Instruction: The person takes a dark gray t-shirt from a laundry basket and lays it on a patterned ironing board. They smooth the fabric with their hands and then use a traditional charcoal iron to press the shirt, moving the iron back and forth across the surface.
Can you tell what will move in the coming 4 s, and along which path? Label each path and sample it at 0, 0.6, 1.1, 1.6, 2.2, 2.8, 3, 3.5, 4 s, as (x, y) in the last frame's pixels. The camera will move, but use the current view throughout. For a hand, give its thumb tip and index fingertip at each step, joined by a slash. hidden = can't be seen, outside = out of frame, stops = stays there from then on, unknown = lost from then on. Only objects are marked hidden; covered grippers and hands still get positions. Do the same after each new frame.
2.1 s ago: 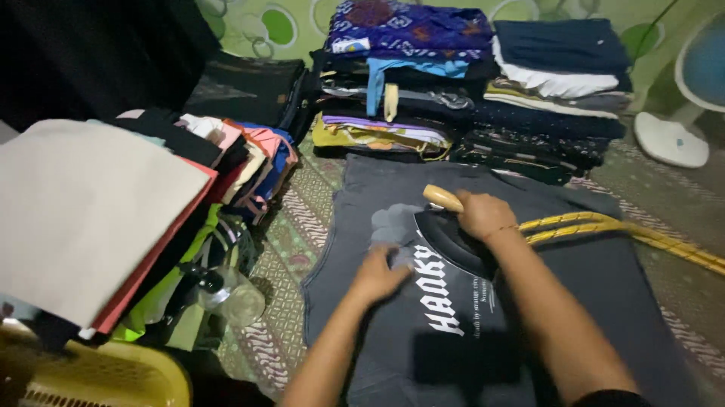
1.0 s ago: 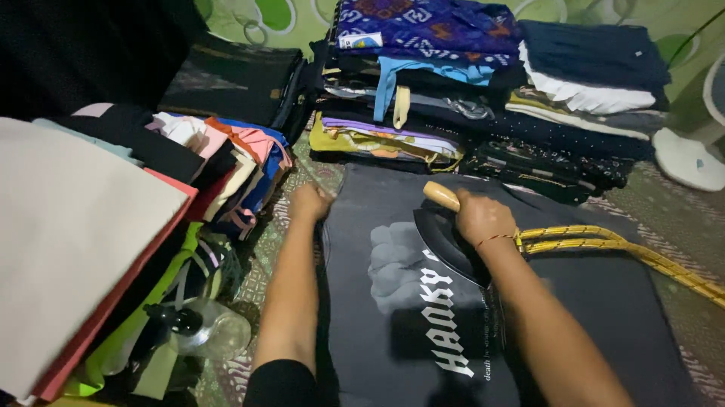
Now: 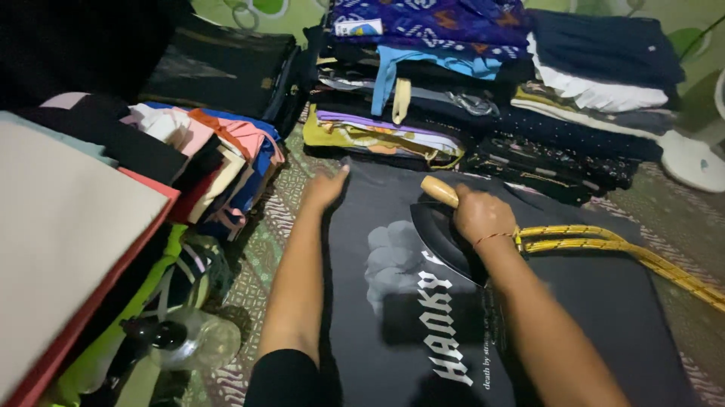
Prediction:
black iron with wooden handle: (453, 234) (451, 232) (452, 234) (450, 232) (418, 228) (402, 201) (388, 233) (367, 185) (361, 197)
dark gray printed t-shirt: (489, 303) (489, 302) (492, 303) (490, 303) (479, 294) (469, 287) (467, 300) (457, 273) (464, 279)
left hand: (344, 168)/(327, 175) (347, 181)/(342, 181) (342, 147)/(347, 140) (355, 189)/(341, 188) (342, 180)/(335, 179) (324, 212)/(312, 205) (320, 219)/(313, 215) (320, 223)/(307, 211) (313, 222)/(306, 209)
right hand: (465, 205)/(461, 200) (462, 206)/(459, 201) (465, 206)/(461, 203) (459, 206)/(458, 198) (424, 207)/(419, 197) (406, 177)/(401, 172) (391, 210)/(384, 204) (373, 153)/(371, 151) (367, 168)/(362, 166)

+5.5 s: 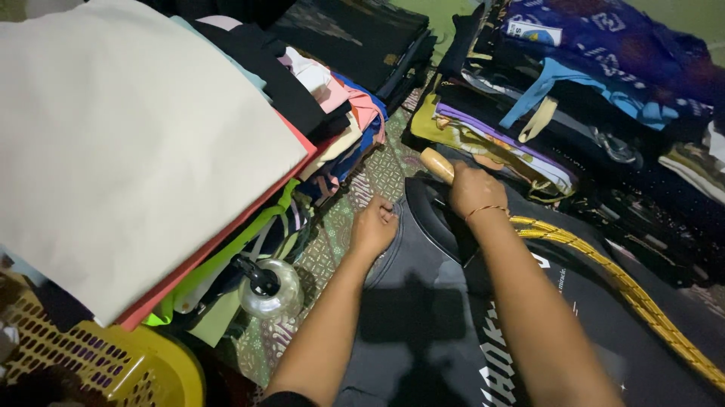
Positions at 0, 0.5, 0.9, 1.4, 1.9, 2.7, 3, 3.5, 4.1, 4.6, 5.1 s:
black iron with wooden handle: (445, 210) (444, 220) (449, 243) (452, 254) (452, 206) (452, 237) (463, 220) (585, 280) (564, 296) (544, 295) (553, 371)
dark gray printed t-shirt: (538, 328) (531, 336) (537, 335) (540, 344) (533, 334) (543, 321) (543, 327) (550, 337) (556, 353) (559, 355) (557, 360)
left hand: (392, 219)/(388, 210) (391, 222)/(388, 215) (389, 220)/(386, 215) (387, 219)/(384, 215) (385, 217)/(383, 212) (387, 219)/(385, 212) (385, 222)/(383, 215) (386, 224)/(384, 219) (399, 228)/(388, 214) (386, 220)/(386, 211) (416, 240)/(405, 223)
right hand: (461, 180)/(454, 172) (458, 194)/(456, 190) (465, 217)/(463, 213) (468, 225)/(464, 224) (469, 177)/(465, 175) (466, 210)/(466, 210) (475, 197)/(473, 196) (602, 269)/(604, 250) (584, 281)/(589, 272) (565, 272)/(563, 269) (578, 359)/(574, 335)

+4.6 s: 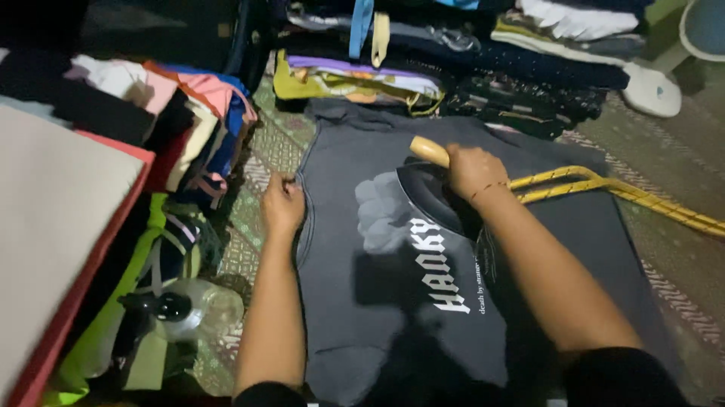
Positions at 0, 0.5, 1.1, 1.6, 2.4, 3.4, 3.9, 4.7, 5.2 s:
black iron with wooden handle: (446, 190) (473, 246) (458, 241) (451, 261) (434, 280) (374, 260) (362, 249) (372, 312) (353, 301)
dark gray printed t-shirt: (473, 232) (472, 236) (472, 236) (472, 236) (471, 246) (470, 244) (475, 243) (476, 256) (470, 260)
left hand: (292, 188)/(289, 179) (323, 192)/(307, 181) (376, 243)/(382, 225) (319, 213)/(292, 208) (316, 212)/(303, 200) (302, 212)/(299, 201) (298, 205)/(297, 196) (297, 324)/(278, 313) (267, 318)/(265, 308)
right hand: (454, 164)/(453, 161) (485, 227)/(478, 211) (473, 226)/(465, 216) (454, 236)/(449, 229) (433, 277)/(424, 251) (369, 215)/(371, 222) (361, 202)/(365, 212) (361, 276)/(363, 273) (340, 267)/(342, 269)

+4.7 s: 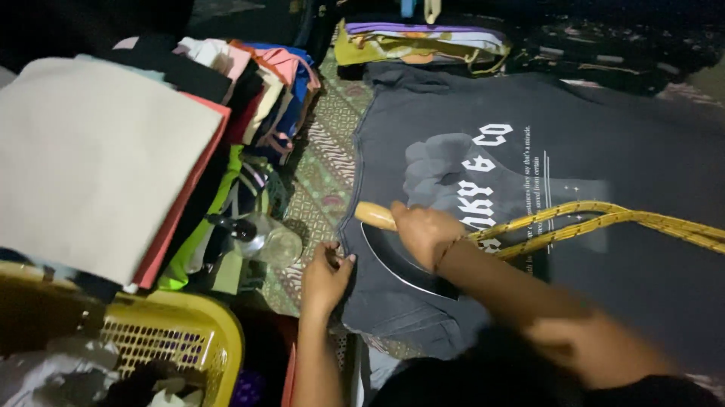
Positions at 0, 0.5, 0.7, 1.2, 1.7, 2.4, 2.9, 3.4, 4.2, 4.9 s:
black iron with wooden handle: (413, 251) (396, 240) (409, 276) (383, 254) (460, 215) (575, 205) (567, 262) (533, 285) (443, 254) (384, 230)
dark gray printed t-shirt: (526, 207) (523, 215) (528, 220) (520, 207) (529, 209) (527, 212) (529, 209) (534, 223) (536, 217) (525, 214)
left hand: (350, 259)/(336, 251) (327, 255)/(326, 248) (332, 258)/(324, 254) (318, 276)/(309, 269) (479, 355)/(479, 319) (476, 351)/(478, 347) (476, 359)/(478, 352) (361, 282)/(329, 269) (395, 319)/(383, 296) (341, 302)/(331, 301)
right hand: (404, 218)/(407, 217) (385, 208)/(388, 212) (397, 245)/(400, 249) (362, 226)/(364, 229) (450, 185)/(439, 180) (582, 195)/(579, 179) (559, 234)/(565, 228) (524, 271)/(522, 262) (433, 222)/(438, 225) (372, 203)/(375, 207)

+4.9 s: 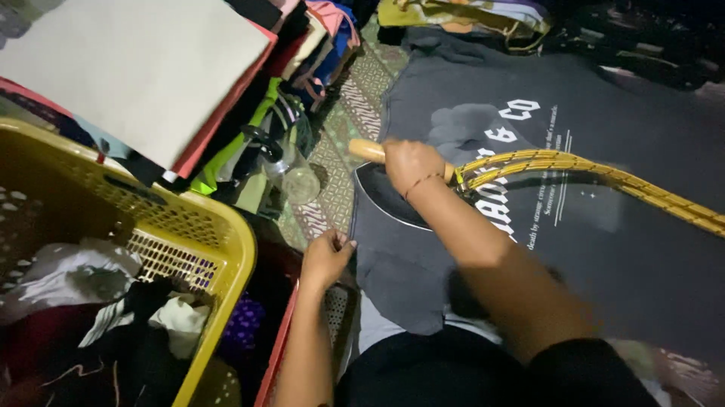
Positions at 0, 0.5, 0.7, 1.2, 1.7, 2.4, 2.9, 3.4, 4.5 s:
black iron with wooden handle: (403, 187) (408, 232) (402, 206) (405, 206) (441, 269) (691, 271) (608, 273) (585, 301) (647, 286)
left hand: (353, 250)/(344, 248) (342, 258)/(335, 252) (338, 255)/(332, 247) (335, 255)/(327, 244) (331, 246)/(324, 236) (477, 245)/(457, 203) (470, 241)/(451, 202) (450, 228)/(449, 203) (447, 190)/(429, 158)
right hand: (395, 158)/(398, 164) (400, 210)/(400, 209) (394, 180)/(396, 184) (395, 181)/(398, 186) (441, 252)/(430, 243) (694, 248)/(717, 250) (607, 269)/(616, 243) (582, 297)/(577, 286) (650, 269)/(661, 257)

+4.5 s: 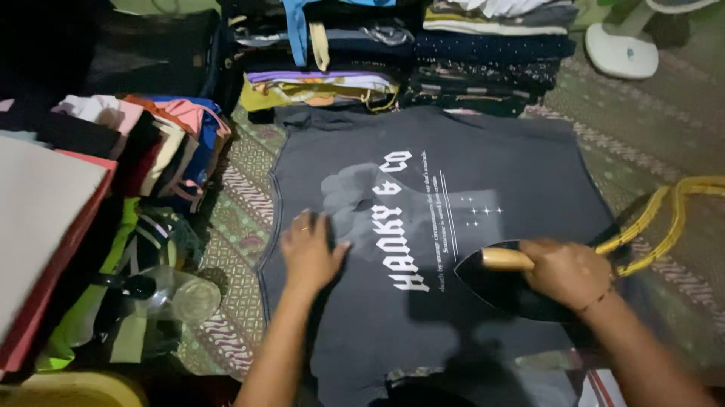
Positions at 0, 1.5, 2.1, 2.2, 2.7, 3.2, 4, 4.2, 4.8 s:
black iron with wooden handle: (530, 278) (583, 255) (595, 228) (579, 244) (571, 150) (525, 246) (442, 265) (446, 294) (547, 232)
left hand: (348, 242)/(322, 215) (390, 221)/(373, 191) (392, 223)/(372, 193) (392, 224)/(372, 193) (388, 226)/(372, 195) (386, 222)/(371, 196) (335, 242)/(331, 234) stops
right hand: (527, 263)/(531, 250) (589, 230)/(596, 232) (597, 208)/(605, 207) (581, 223)/(587, 222) (587, 123)/(589, 127) (528, 234)/(527, 226) (478, 259)/(468, 257) (434, 268)/(438, 272) (548, 213)/(556, 208)

